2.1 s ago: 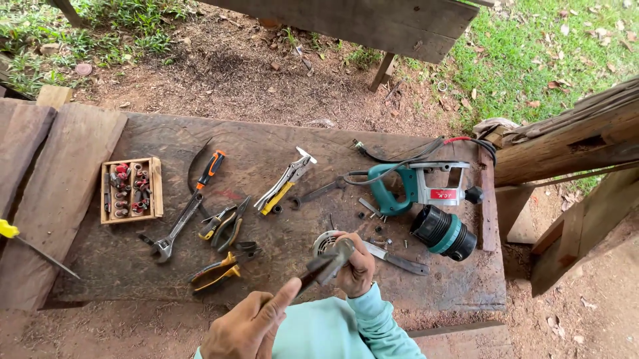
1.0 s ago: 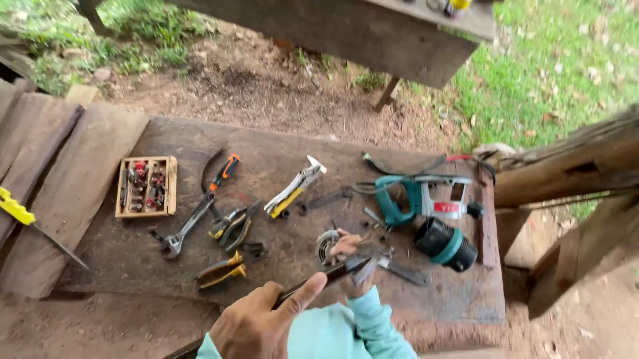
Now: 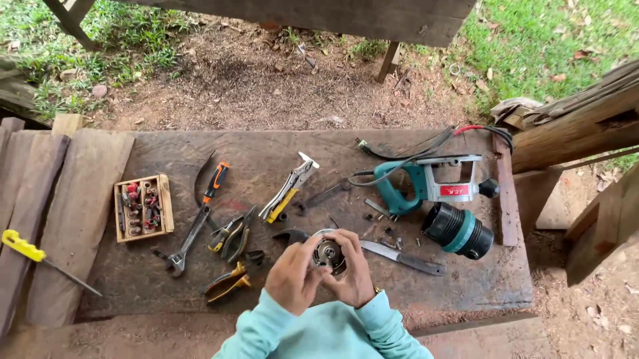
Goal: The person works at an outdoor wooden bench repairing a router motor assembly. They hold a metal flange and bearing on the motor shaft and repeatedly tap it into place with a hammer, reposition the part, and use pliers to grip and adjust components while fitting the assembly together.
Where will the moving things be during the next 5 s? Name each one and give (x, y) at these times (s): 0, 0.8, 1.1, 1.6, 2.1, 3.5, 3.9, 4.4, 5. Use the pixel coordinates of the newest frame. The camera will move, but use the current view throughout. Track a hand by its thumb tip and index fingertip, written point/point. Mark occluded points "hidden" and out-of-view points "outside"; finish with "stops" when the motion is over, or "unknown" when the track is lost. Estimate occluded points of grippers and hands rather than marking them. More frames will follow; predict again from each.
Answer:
claw hammer: (292, 239) (292, 239) (292, 239) (292, 239) (292, 239) (264, 271) (260, 285) (264, 295) (264, 303)
left hand: (322, 264)/(308, 237) (292, 216)/(296, 218) (302, 248)/(306, 243) (316, 252)/(319, 246) (322, 250)/(322, 244) (271, 287)/(262, 268) (261, 300)/(250, 266) (267, 324)/(297, 273) (266, 324)/(294, 273)
right hand: (317, 274)/(326, 237) (320, 262)/(324, 238) (319, 264)/(331, 240) (320, 264)/(328, 241) (319, 262)/(327, 239) (331, 247)/(331, 242) (330, 249)/(331, 245) (339, 238)/(332, 234) (330, 241)/(330, 241)

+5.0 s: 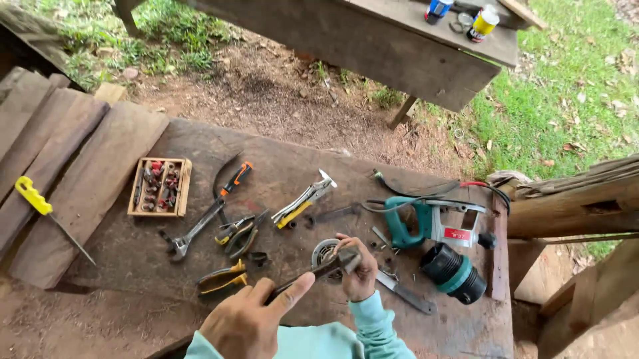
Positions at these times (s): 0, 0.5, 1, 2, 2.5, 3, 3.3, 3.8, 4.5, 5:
claw hammer: (287, 288) (289, 301) (276, 271) (318, 229) stops
router motor assembly with round metal flange: (329, 257) (326, 251) (324, 247) (331, 274) (338, 294) (340, 304) (347, 304) (351, 304) (350, 303) (348, 297)
needle-nose pliers with dark worn handles: (246, 236) (246, 236) (246, 236) (246, 236) (246, 236) (249, 222) (251, 224) (308, 278) (315, 291) (306, 299)
left hand: (270, 314)/(311, 269) (280, 309)/(304, 285) (267, 286)/(261, 267) (317, 225)/(319, 231) (303, 231)/(296, 226) (252, 243)/(244, 238) (243, 238)/(244, 232) (306, 305)/(287, 290) (301, 310)/(285, 298) (303, 312)/(282, 333)
right hand: (337, 248)/(338, 248) (338, 250)/(337, 249) (312, 269)/(322, 239) (312, 292)/(328, 257) (343, 293)/(337, 280) (353, 284)/(340, 279) (335, 317)/(342, 281) (340, 321)/(346, 282) (342, 312)/(347, 278) (338, 305)/(349, 275)

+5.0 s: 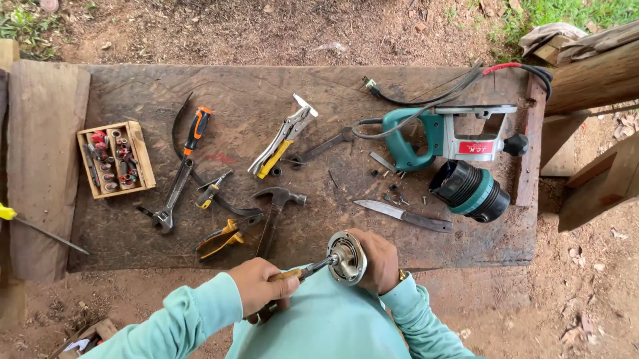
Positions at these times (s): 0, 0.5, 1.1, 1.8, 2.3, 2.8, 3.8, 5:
router motor assembly with round metal flange: (346, 258) (345, 257) (346, 263) (346, 264) (355, 264) (356, 267) (347, 269) (350, 276)
needle-nose pliers with dark worn handles: (297, 274) (295, 275) (297, 285) (298, 286) (300, 275) (303, 273) (301, 276) (308, 263)
left hand: (297, 285)/(280, 306) (297, 284)/(279, 308) (297, 306)/(283, 308) (294, 305)/(280, 312) (286, 296)/(277, 293) (287, 286)/(276, 267) (286, 290)/(275, 282) (292, 262)/(298, 229)
right hand: (337, 266)/(344, 235) (339, 260)/(347, 231) (342, 263)/(344, 234) (343, 269)/(341, 236) (348, 276)/(348, 237) (347, 288)/(345, 242) (340, 281)/(343, 243) (346, 289)/(329, 265)

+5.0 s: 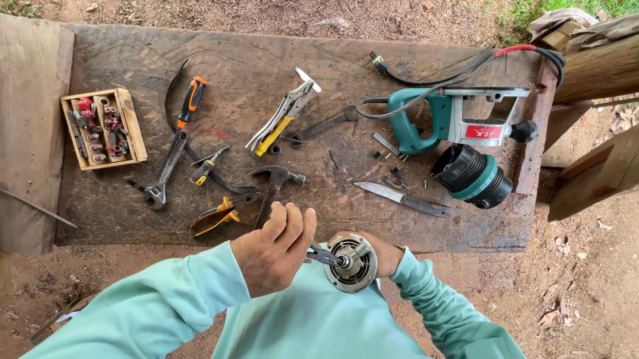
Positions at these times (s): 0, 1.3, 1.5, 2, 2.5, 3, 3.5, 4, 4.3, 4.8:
router motor assembly with round metal flange: (350, 263) (348, 268) (348, 268) (347, 272) (349, 272) (346, 262) (336, 246) (333, 238) (334, 239) (329, 238)
needle-nose pliers with dark worn handles: (312, 252) (308, 265) (305, 267) (303, 273) (306, 260) (298, 277) (294, 269) (290, 263) stops
left hand: (293, 250)/(301, 216) (286, 265)/(279, 243) (294, 274)/(274, 251) (278, 277)/(269, 265) (288, 267)/(279, 239) (284, 291)/(268, 274) (289, 301)/(268, 277) (286, 295)/(267, 274) (285, 291)/(265, 271) (284, 289)/(264, 273)
right hand: (346, 276)/(329, 251) (346, 285)/(330, 254) (348, 290)/(331, 256) (345, 287)/(330, 255) (347, 293)/(330, 257) (337, 269)/(338, 234) (324, 246)/(329, 218) (320, 249)/(327, 212) (320, 243)/(327, 211) (318, 241)/(324, 214)

